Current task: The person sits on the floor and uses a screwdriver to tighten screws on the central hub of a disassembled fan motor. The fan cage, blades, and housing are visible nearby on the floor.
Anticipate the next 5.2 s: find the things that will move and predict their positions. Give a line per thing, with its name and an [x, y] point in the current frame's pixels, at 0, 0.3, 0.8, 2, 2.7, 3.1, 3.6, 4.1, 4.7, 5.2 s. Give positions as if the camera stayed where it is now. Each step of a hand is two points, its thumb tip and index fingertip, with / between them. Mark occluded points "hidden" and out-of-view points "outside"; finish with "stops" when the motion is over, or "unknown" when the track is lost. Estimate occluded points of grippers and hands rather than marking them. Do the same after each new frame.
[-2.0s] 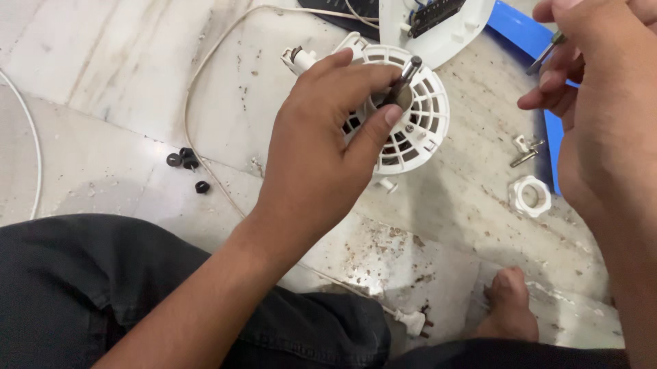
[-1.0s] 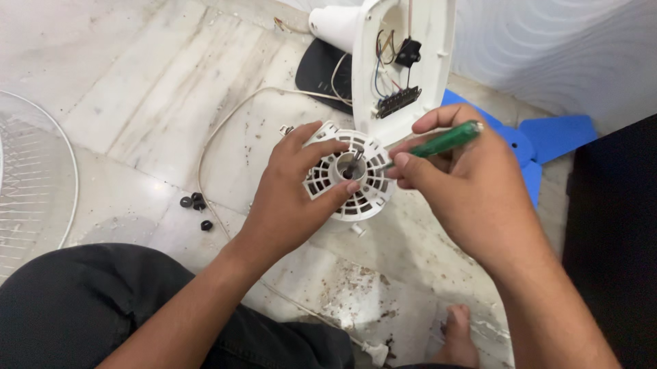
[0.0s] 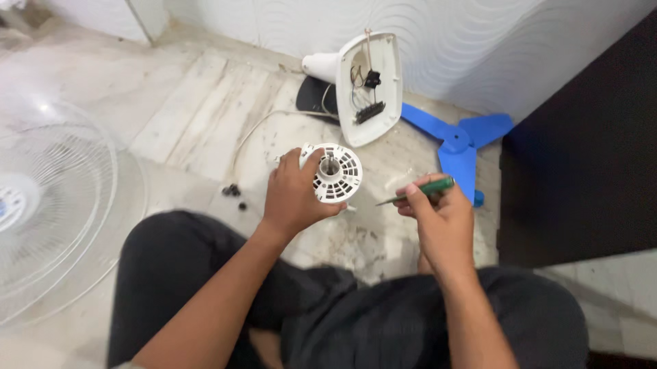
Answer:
white round fan motor: [326, 174] [329, 184] [333, 203] [340, 248] [340, 245] [340, 244] [340, 244] [338, 245] [344, 249] [338, 242]
green screwdriver: [419, 191] [424, 162] [426, 188] [386, 246] [390, 247] [388, 253] [394, 252] [386, 250] [378, 243] [372, 213]
left hand: [344, 210]/[322, 155] [342, 222]/[322, 162] [348, 238]/[321, 175] [336, 288]/[324, 200] [330, 255]/[326, 210] [330, 254]/[325, 211] [330, 253]/[325, 211] [330, 253]/[325, 211] [335, 259]/[334, 212] [344, 227]/[344, 192]
right hand: [412, 190]/[415, 187] [414, 164]/[418, 165] [414, 186]/[419, 184] [380, 240]/[383, 233] [383, 249]/[386, 243] [379, 256]/[381, 248] [384, 255]/[389, 247] [382, 258]/[397, 235] [374, 250]/[381, 219] [364, 218]/[375, 182]

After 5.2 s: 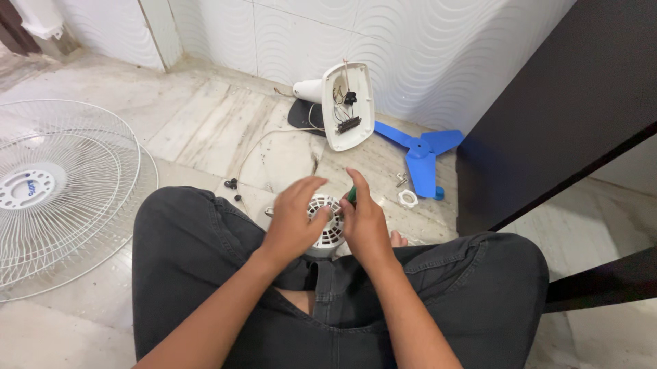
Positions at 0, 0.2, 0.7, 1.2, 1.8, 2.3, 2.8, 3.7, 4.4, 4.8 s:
left hand: [326, 209]/[324, 181] [337, 214]/[339, 190] [342, 212]/[340, 209] [340, 213]/[339, 212] [336, 213]/[338, 210] [336, 213]/[338, 212] [335, 214]/[336, 216] [338, 216]/[339, 212] stops
right hand: [343, 203]/[350, 171] [338, 202]/[351, 172] [347, 201]/[352, 173] [345, 204]/[353, 175] [340, 205]/[348, 177] [339, 207]/[343, 179] [336, 208]/[342, 179] [337, 208]/[342, 182] stops

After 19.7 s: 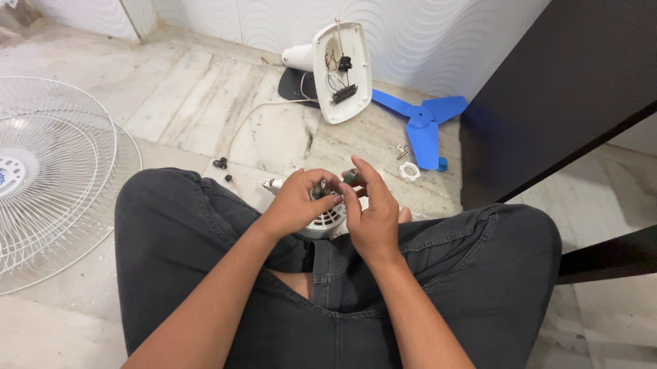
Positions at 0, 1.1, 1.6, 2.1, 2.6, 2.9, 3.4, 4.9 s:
green screwdriver: [348, 179] [346, 182] [344, 182] [345, 182] [346, 183] [346, 184] [370, 181] [348, 195]
left hand: [340, 200]/[338, 191] [339, 200]/[336, 196] [338, 200]/[335, 196] [339, 200]/[336, 196] [337, 199]/[337, 195] [337, 198]/[335, 195] [335, 206]/[339, 188] [328, 206]/[337, 195]
right hand: [344, 188]/[355, 157] [342, 188]/[365, 152] [342, 190]/[361, 155] [345, 190]/[360, 157] [346, 189]/[360, 156] [347, 186]/[358, 156] [367, 180]/[378, 156] [337, 207]/[347, 161]

